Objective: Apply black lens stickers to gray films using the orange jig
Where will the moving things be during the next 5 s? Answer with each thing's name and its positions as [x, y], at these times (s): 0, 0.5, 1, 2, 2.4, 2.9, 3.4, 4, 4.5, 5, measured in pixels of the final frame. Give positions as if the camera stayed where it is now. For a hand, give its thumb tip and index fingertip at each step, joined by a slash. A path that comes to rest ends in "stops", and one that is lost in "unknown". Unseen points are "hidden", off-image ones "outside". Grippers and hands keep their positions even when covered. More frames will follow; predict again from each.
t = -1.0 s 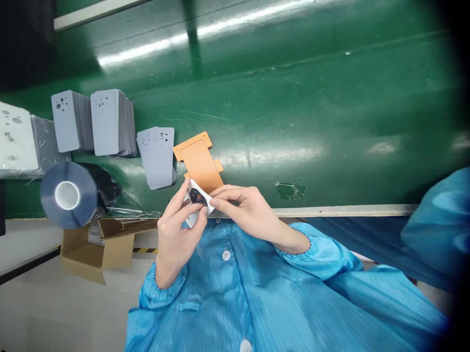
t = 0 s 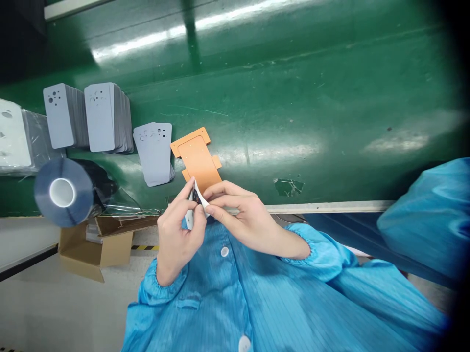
white and gray phone back film: [197, 202] [199, 205] [196, 205] [188, 219] [178, 235] [122, 200] [182, 32] [175, 23] stops
left hand: [201, 206]/[204, 212] [199, 209]/[204, 220] [199, 208]/[203, 222] [191, 203]/[183, 206] [190, 199]/[180, 201] [150, 182]/[148, 187] [129, 212]/[136, 207] [69, 217]/[73, 211] [101, 189]/[106, 188] [149, 177]/[142, 181]
right hand: [207, 208]/[202, 216] [210, 217]/[202, 221] [210, 217]/[201, 222] [214, 200]/[208, 208] [208, 188]/[212, 198] [195, 186]/[195, 176] [194, 34]/[200, 26] [206, 95]/[204, 94] unknown

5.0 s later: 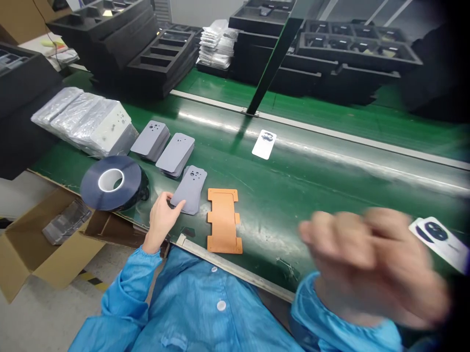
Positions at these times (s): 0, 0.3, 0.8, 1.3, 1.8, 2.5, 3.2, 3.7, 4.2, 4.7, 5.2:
orange jig: [224, 221] [224, 221] [224, 221] [224, 221] [224, 221] [224, 221] [227, 219] [242, 217] [242, 217] [243, 219] [239, 224]
black round lens sticker: hidden hidden hidden hidden [164, 215] [164, 214] [156, 220] [221, 224] [243, 218] [252, 200] [245, 205]
left hand: [182, 200]/[174, 200] [185, 206]/[183, 211] [186, 209]/[182, 207] [144, 211]/[142, 216] [160, 232]/[162, 228] [165, 225]/[166, 215] [151, 218]/[147, 218] [217, 221]/[215, 220] [242, 214]/[238, 216] [236, 213]/[239, 205] [233, 219]/[239, 208]
right hand: [312, 221]/[301, 209] [234, 209]/[232, 197] [214, 209]/[217, 195] [204, 213]/[203, 208] [165, 224]/[163, 229] [168, 224]/[157, 219] [204, 248]/[203, 229] [235, 230]/[232, 216] [254, 215]/[250, 210] [258, 199]/[254, 198] [254, 204]/[248, 202]

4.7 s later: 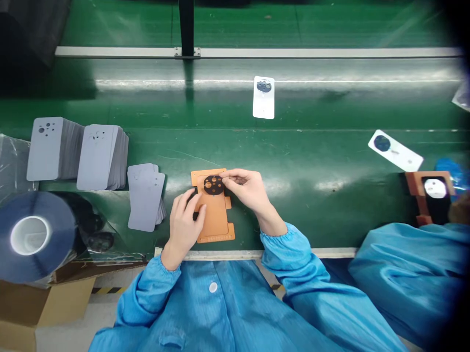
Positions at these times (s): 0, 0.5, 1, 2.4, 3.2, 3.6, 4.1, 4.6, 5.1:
white and gray phone back film: hidden hidden hidden hidden hidden [144, 194] [201, 221] [218, 213] [213, 211]
left hand: [202, 205]/[203, 195] [201, 213]/[204, 198] [201, 211]/[204, 197] [205, 219]/[209, 199] [205, 225]/[205, 202] [151, 212]/[133, 207] [179, 232]/[170, 226] [215, 250]/[218, 231] [213, 247]/[220, 234]
right hand: [221, 181]/[217, 179] [218, 186]/[212, 185] [219, 187]/[212, 185] [218, 188]/[210, 185] [226, 188]/[219, 183] [226, 189]/[217, 184] [220, 206]/[214, 180] [212, 201]/[201, 190] [203, 206]/[197, 187]

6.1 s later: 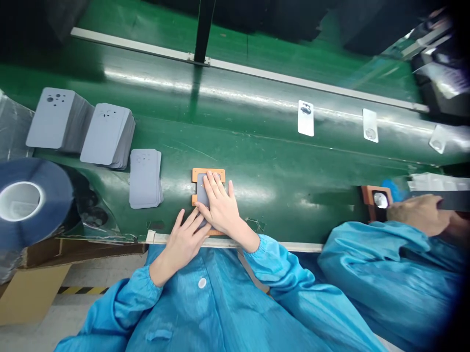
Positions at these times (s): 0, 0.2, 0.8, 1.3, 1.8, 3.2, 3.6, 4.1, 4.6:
black round lens sticker: hidden hidden [185, 190] [187, 119] [207, 96] [267, 100] stops
white and gray phone back film: [208, 199] [208, 201] [185, 210] [191, 138] [210, 108] [233, 109] stops
black round lens sticker: hidden hidden hidden hidden hidden [79, 221] [142, 210] [209, 183] [209, 183]
left hand: [206, 233]/[212, 223] [205, 234]/[214, 222] [183, 206]/[178, 193] [135, 202]/[135, 191] [63, 225]/[72, 222] [76, 228]/[77, 227] [129, 214]/[131, 216] [193, 202]/[197, 194] [205, 203]/[203, 188]
right hand: [195, 201]/[203, 177] [204, 201]/[214, 177] [202, 219]/[200, 203] [205, 152]/[206, 144] [219, 121]/[220, 119] [127, 214]/[113, 216] [153, 200]/[146, 200] [219, 184]/[214, 179] [219, 185]/[213, 177]

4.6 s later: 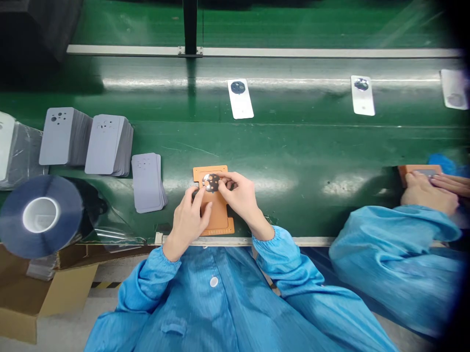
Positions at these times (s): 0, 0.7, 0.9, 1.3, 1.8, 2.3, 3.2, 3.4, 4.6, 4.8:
black round lens sticker: [211, 183] [211, 182] [212, 183] [212, 183] [212, 183] [212, 183] hidden hidden hidden [170, 197]
white and gray phone back film: hidden hidden hidden hidden [146, 183] [151, 191] [222, 210] [219, 209] [192, 222] [168, 221]
left hand: [208, 204]/[205, 187] [205, 204]/[208, 187] [204, 204]/[207, 188] [202, 201]/[208, 189] [149, 193]/[135, 188] [138, 198]/[134, 196] [210, 233]/[215, 215] [210, 233]/[214, 215] [190, 211]/[187, 194] [182, 205]/[177, 192]
right hand: [221, 184]/[215, 176] [221, 181]/[213, 175] [222, 182]/[213, 174] [234, 179]/[227, 173] [231, 183]/[224, 178] [229, 183]/[226, 175] [223, 190]/[218, 172] [219, 193]/[209, 173] [203, 226]/[199, 199] [198, 223]/[193, 204]

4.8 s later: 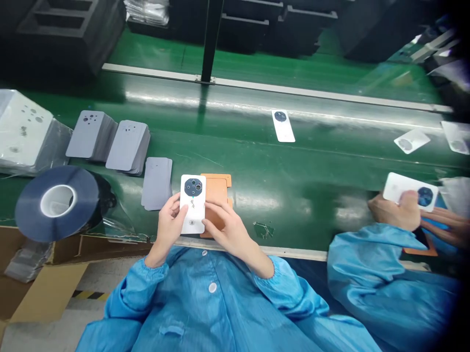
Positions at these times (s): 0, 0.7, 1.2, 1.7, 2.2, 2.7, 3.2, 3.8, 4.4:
black round lens sticker: [193, 187] [182, 107] [168, 112] stops
white and gray phone back film: [192, 203] [208, 125] [224, 119] stops
black round lens sticker: hidden hidden hidden hidden hidden [112, 218] [178, 205] [219, 186] [217, 188]
left hand: [191, 203]/[185, 192] [107, 216]/[108, 210] [103, 221]/[99, 219] [139, 231]/[141, 238] [111, 223]/[110, 219] [105, 223]/[107, 221] [171, 204]/[171, 202] [211, 204]/[210, 191] [213, 204]/[213, 189]
right hand: [205, 221]/[201, 204] [209, 132]/[209, 126] [201, 138]/[201, 134] [130, 223]/[133, 219] [154, 221]/[139, 220] [156, 219]/[140, 217] [187, 203]/[181, 197] [227, 188]/[223, 181] [226, 191]/[221, 182]

